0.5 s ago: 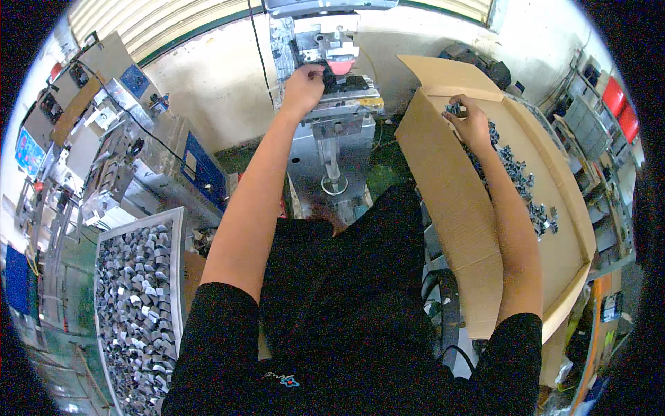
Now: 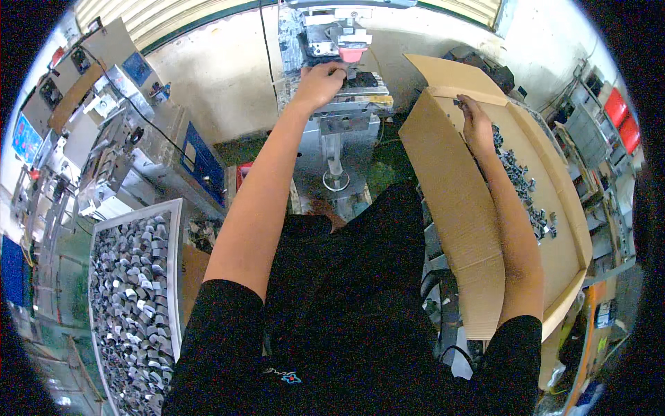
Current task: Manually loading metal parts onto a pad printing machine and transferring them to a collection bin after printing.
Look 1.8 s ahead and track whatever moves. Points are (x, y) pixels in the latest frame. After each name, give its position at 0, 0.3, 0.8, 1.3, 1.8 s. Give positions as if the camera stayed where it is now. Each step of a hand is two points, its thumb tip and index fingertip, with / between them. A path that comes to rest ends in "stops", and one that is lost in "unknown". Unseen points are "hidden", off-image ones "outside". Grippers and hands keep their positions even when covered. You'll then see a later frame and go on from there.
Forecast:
small curved metal part: (351, 73) (336, 72) (330, 61) (278, 82) (116, 222)
small curved metal part: (457, 103) (425, 88) (353, 72) hidden hidden
left hand: (346, 72)/(344, 69) (352, 75)/(336, 64) (334, 57)/(325, 62) (288, 79)/(280, 75) (125, 216)/(119, 217)
right hand: (461, 106)/(462, 96) (427, 91)/(427, 81) (354, 74)/(353, 68) (349, 79)/(355, 70) (354, 106)/(361, 77)

